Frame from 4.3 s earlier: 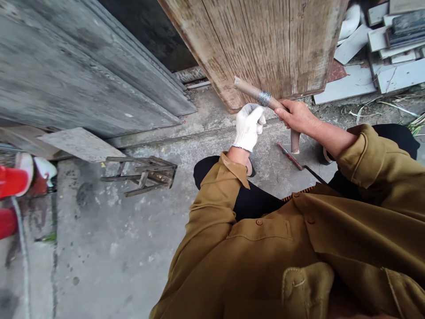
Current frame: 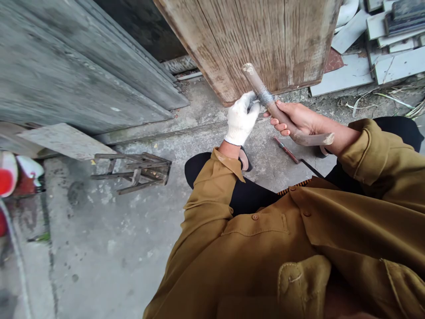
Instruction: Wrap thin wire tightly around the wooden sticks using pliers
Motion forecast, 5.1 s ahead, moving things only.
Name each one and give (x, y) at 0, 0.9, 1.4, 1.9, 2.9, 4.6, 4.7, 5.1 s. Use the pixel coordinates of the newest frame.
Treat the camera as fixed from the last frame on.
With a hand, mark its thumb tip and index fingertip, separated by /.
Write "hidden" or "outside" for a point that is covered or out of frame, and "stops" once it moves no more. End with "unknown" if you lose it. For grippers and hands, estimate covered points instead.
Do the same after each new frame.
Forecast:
bent light wooden stick wrapped with wire: (278, 113) (276, 110) (278, 110) (284, 98) (306, 121) (287, 133) stops
straight dark wooden stick wrapped with wire: (286, 150) (286, 150) (286, 150) (286, 150) (286, 150) (300, 128) (297, 126) (322, 147)
left hand: (258, 101)/(258, 100) (255, 100)/(259, 110) (256, 105)/(255, 107) (262, 115)/(266, 116) (258, 137)/(262, 135) unknown
right hand: (271, 97)/(268, 114) (267, 106)/(275, 115) (270, 109)/(276, 113) (277, 102)/(281, 100) (305, 123)/(307, 121) (301, 132)/(300, 130) (300, 128)/(298, 127) (300, 121)/(305, 114)

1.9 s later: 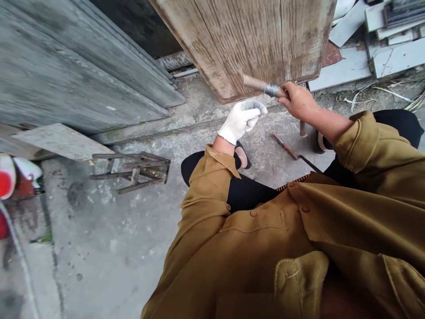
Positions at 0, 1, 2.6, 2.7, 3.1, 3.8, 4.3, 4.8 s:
bent light wooden stick wrapped with wire: (282, 94) (304, 117) (286, 132) stops
straight dark wooden stick wrapped with wire: (285, 146) (285, 146) (297, 124) (295, 122) (317, 141) (296, 37) (342, 60) (318, 153)
left hand: (259, 111)/(263, 112) (255, 134)/(260, 132) unknown
right hand: (275, 98)/(278, 96) (303, 120)/(305, 117) (299, 128)/(298, 126) (298, 124)/(296, 123) (296, 116)/(302, 109) (288, 51)/(284, 75) (309, 46)/(297, 64) (291, 101)/(292, 96)

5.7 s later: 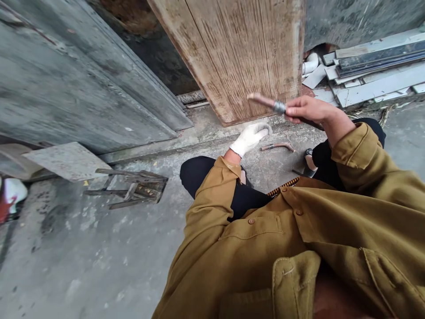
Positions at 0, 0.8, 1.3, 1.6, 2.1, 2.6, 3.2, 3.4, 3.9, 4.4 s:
bent light wooden stick wrapped with wire: (277, 145) (277, 145) (277, 145) (277, 145) (277, 145) (277, 145) (277, 145) (282, 150) (276, 149) (275, 156)
straight dark wooden stick wrapped with wire: (286, 110) (287, 119) (288, 124) (286, 115) (282, 99) (290, 140) (282, 122) (284, 99) (284, 100) (289, 131)
left hand: (267, 132)/(271, 135) (273, 137)/(276, 139) (267, 131)/(270, 133) (270, 134)/(273, 135) (274, 118)/(272, 124) (279, 139)/(277, 141) (262, 112)/(274, 117) (267, 114)/(277, 121) (276, 122)/(279, 128) (270, 133)/(271, 135)

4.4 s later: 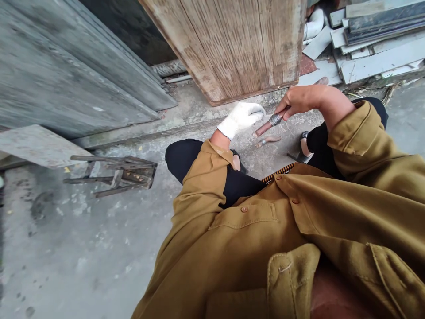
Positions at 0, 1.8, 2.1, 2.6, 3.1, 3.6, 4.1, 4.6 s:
bent light wooden stick wrapped with wire: (268, 140) (267, 135) (270, 129) (275, 123) (258, 113) (257, 111) hidden hidden
straight dark wooden stick wrapped with wire: (284, 113) (266, 81) (295, 87) (266, 87) (273, 51) (270, 65) (262, 80) (260, 83)
left hand: (262, 116)/(264, 118) (272, 111)/(269, 118) (273, 118)/(271, 121) (232, 89)/(254, 98) (266, 103)/(262, 96) (255, 94)/(264, 95) unknown
right hand: (272, 113)/(277, 115) (262, 80)/(263, 86) (279, 97)/(283, 98) (260, 107)/(263, 99) (251, 72)/(249, 70) (251, 84)/(250, 74) (248, 96)/(247, 88) (250, 97)/(258, 92)

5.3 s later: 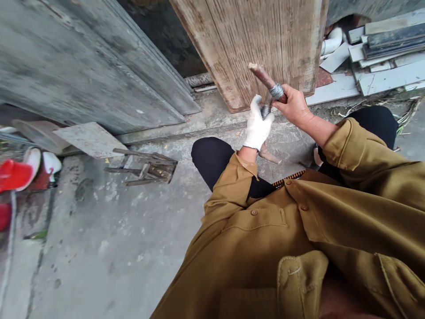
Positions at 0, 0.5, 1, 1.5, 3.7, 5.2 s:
bent light wooden stick wrapped with wire: (264, 128) (265, 125) (272, 130) hidden (266, 122) (269, 116)
left hand: (271, 110)/(260, 94) (271, 117)/(263, 101) (278, 116)/(274, 105) unknown

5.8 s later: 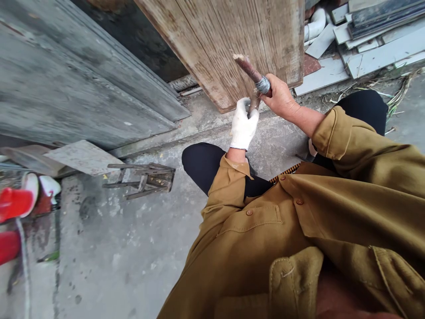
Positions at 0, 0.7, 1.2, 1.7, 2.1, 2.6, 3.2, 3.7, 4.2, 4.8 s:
bent light wooden stick wrapped with wire: (254, 106) (252, 112) (244, 120) (240, 121) (256, 135) (277, 165) stops
straight dark wooden stick wrapped with wire: (264, 86) (278, 76) (287, 76) (294, 69) (278, 80) (260, 95) (275, 49) (275, 69) (269, 81) (272, 91)
left hand: (258, 105)/(251, 101) (255, 113)/(254, 106) (245, 106)/(245, 106) (234, 104)/(236, 107) (251, 117)/(250, 122) unknown
right hand: (264, 97)/(265, 89) (270, 89)/(274, 81) (276, 85)/(279, 76) (281, 77)/(284, 70) (267, 97)/(272, 80) (249, 112)/(254, 92) (258, 76)/(262, 54) (261, 86)/(265, 69) (256, 94)/(261, 80) (257, 97)/(264, 89)

